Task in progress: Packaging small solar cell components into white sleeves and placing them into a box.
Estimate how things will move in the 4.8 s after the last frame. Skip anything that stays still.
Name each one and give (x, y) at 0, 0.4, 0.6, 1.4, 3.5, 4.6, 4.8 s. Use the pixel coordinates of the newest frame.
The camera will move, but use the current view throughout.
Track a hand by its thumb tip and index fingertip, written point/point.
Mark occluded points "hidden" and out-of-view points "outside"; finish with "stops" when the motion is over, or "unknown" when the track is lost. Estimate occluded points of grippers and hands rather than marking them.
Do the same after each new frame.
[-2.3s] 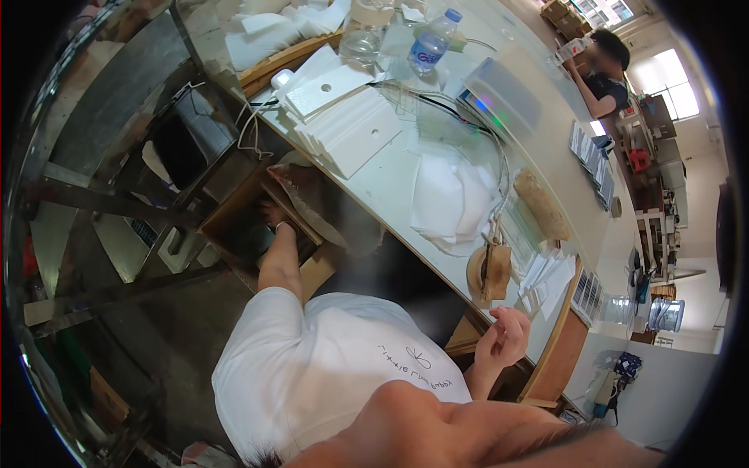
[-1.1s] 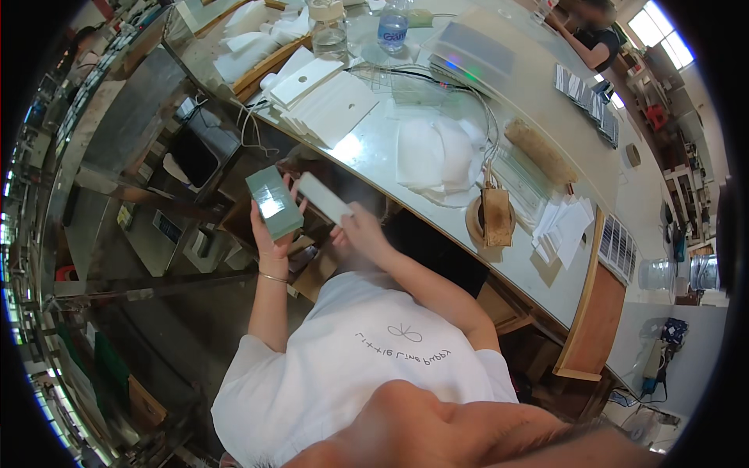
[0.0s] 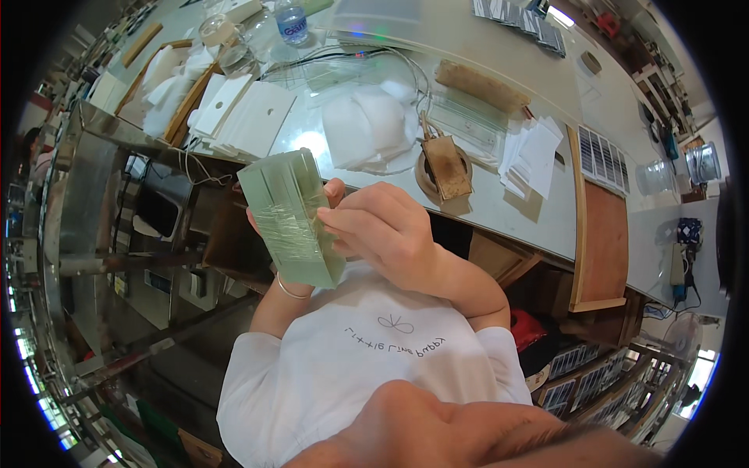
stack of green glass sheets: (290, 218) (301, 211) (298, 206) (317, 171) (487, 96) (543, 104) (537, 99)
clear plastic wrap: (290, 225) (303, 218) (311, 227) (287, 218) (165, 167) (264, 191) hidden
left hand: (239, 215)/(298, 174) (248, 202)/(298, 163) (247, 209)/(311, 151) (253, 219)/(292, 130) (66, 146)/(73, 159) (300, 185)/(294, 171) (309, 211)/(301, 204)
right hand: (342, 233)/(330, 210) (360, 208)/(351, 204) (364, 258)/(358, 257) (337, 243)/(377, 148) (517, 125)/(495, 111) (565, 127)/(542, 125) (557, 122)/(538, 122)

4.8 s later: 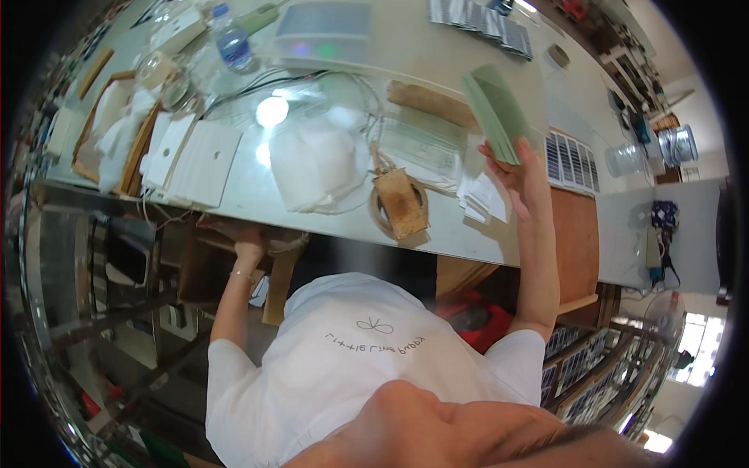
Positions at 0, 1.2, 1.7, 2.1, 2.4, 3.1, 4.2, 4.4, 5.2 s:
stack of green glass sheets: (497, 113) (511, 112) (516, 110) (500, 113) (481, 128) (424, 130) (425, 133) (426, 135) (410, 137)
left hand: (271, 236)/(262, 229) (388, 155)/(429, 125) (399, 137)/(437, 121) (406, 116)/(420, 107) (403, 115)/(413, 111) (367, 108)/(402, 96) (400, 157)/(410, 121) (400, 157)/(414, 122) (175, 269)/(175, 260)
right hand: (520, 139)/(498, 137) (536, 131)/(513, 129) (543, 130)/(519, 126) (529, 129)/(508, 128) (511, 138)/(497, 135) (449, 147)/(458, 122) (426, 170)/(436, 129) (425, 170)/(437, 131) (435, 138)/(430, 102)

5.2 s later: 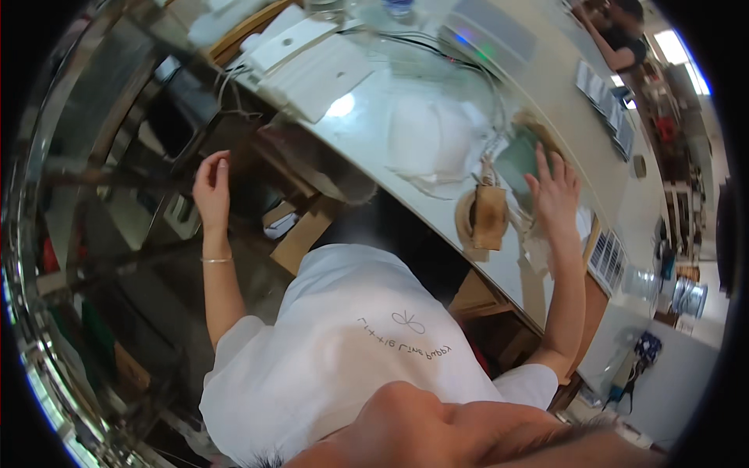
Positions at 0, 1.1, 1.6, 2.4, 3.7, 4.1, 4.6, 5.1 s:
stack of green glass sheets: hidden hidden hidden (273, 200) (351, 100) (351, 96) (352, 99) (342, 97)
left hand: (223, 161)/(226, 153) (277, 190)/(266, 183) (278, 186)/(271, 180) (277, 201)/(255, 194) (260, 194)/(254, 192) (262, 201)/(253, 198) (257, 201)/(250, 200) (258, 195)/(249, 196)
right hand: (527, 178)/(540, 147) (399, 260)/(399, 224) (390, 253)/(384, 224) (279, 235)/(288, 191) (342, 110)/(382, 94) (333, 105)/(387, 91) (332, 112)/(387, 97) (321, 120)/(387, 93)

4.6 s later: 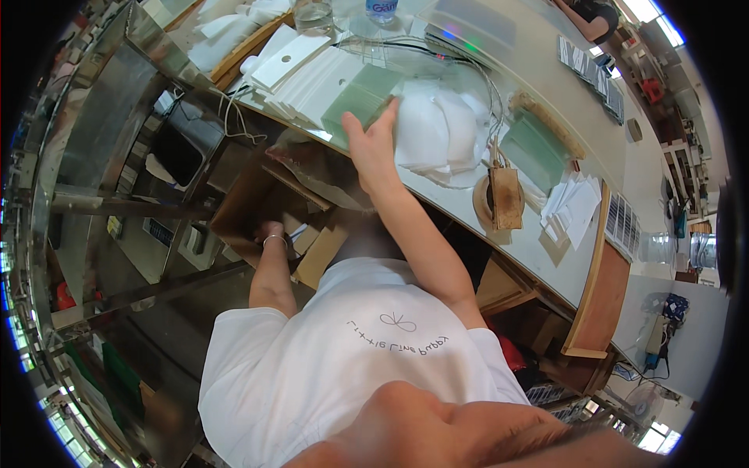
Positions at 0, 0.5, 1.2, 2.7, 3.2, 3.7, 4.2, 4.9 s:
bunch of cardboard and paper scraps: (301, 236) (301, 236) (301, 236) (301, 236) (298, 241) (308, 236) (310, 222) (303, 219)
woven waste sack: (316, 170) (316, 170) (316, 170) (316, 170) (316, 170) (372, 186) (372, 188) (346, 166)
left hand: (272, 224)/(265, 223) (273, 218)/(263, 220) (277, 213)/(267, 212) (378, 86)/(360, 58) (295, 220)/(289, 218) (319, 244)/(306, 231) (314, 198)/(296, 196) (302, 205)/(294, 197)
right hand: (345, 118)/(394, 100) (336, 126)/(395, 95) (341, 220)/(338, 187) (375, 247)/(374, 227) (337, 246)/(329, 238) (344, 195)/(341, 180) (350, 195)/(347, 183) (345, 195)/(350, 175)

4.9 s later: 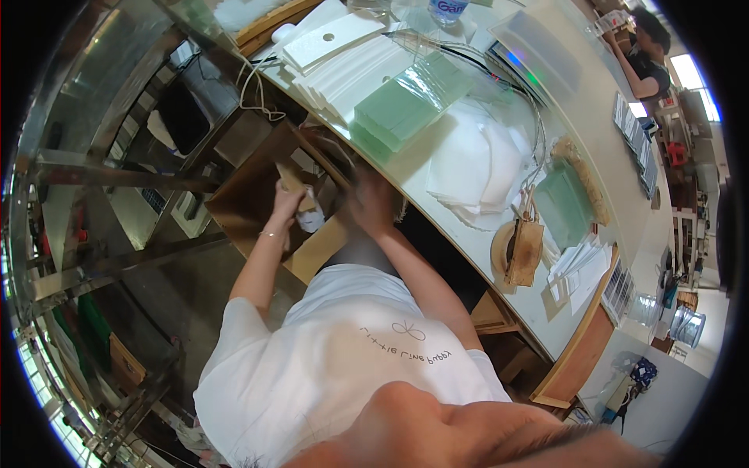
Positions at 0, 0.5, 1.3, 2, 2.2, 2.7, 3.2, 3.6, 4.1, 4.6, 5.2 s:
bunch of cardboard and paper scraps: (303, 204) (366, 175) hidden hidden hidden hidden hidden hidden hidden hidden hidden
bunch of small paper strips: hidden (293, 174) (306, 172) (323, 208) (326, 199) (309, 212) hidden hidden hidden hidden hidden
brown cardboard sheet: (267, 199) (267, 199) (267, 199) (267, 199) (267, 199) (267, 199) (267, 199) (267, 199) (267, 199) (294, 194) (300, 184)
left hand: (305, 190)/(298, 178) (355, 145)/(359, 140) (314, 171)/(302, 153) (332, 197)/(331, 186) (339, 200)/(337, 190) (318, 193)/(314, 191) (332, 139)/(338, 133) (274, 169)/(270, 172) (279, 182)/(267, 170) (282, 185)/(268, 172) (276, 181)/(268, 174)
right hand: (354, 193)/(364, 174) (352, 199)/(360, 177) (365, 192)/(366, 187) (363, 195)/(364, 188) (362, 194)/(363, 188) (361, 194)/(362, 187) (355, 200)/(358, 190) (353, 197)/(355, 188) (359, 199)/(361, 191) stops

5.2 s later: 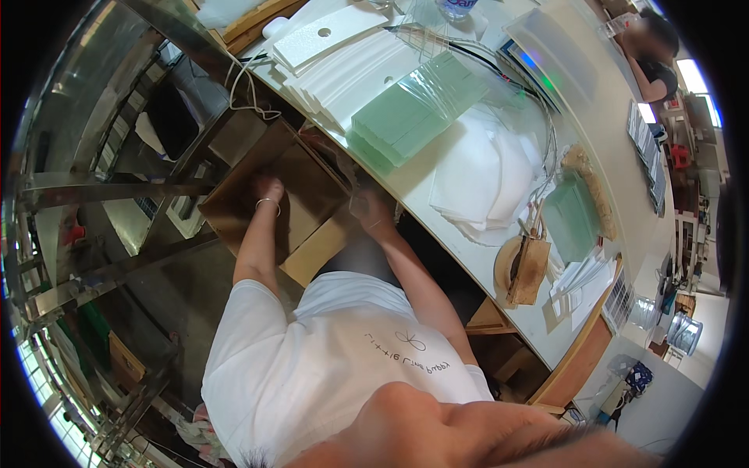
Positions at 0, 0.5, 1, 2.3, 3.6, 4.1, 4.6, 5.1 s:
brown cardboard sheet: (293, 199) (248, 233) (222, 378) hidden hidden hidden hidden hidden
woven waste sack: (353, 170) (348, 166) (355, 158) (365, 154) (356, 172) (355, 173) (365, 185) (361, 175)
left hand: (271, 180)/(263, 173) (283, 222)/(277, 211) (180, 305)/(175, 284) (213, 229)/(212, 226) (330, 194)/(335, 186) (301, 193)/(308, 181) (343, 173)/(352, 159) (321, 201)/(321, 198)
right hand: (353, 205)/(357, 195) (353, 203)/(356, 191) (355, 199)/(357, 188) (363, 204)/(366, 193) (360, 208)/(363, 200) (358, 210)/(360, 201) (349, 219)/(343, 213) (364, 205)/(360, 197)

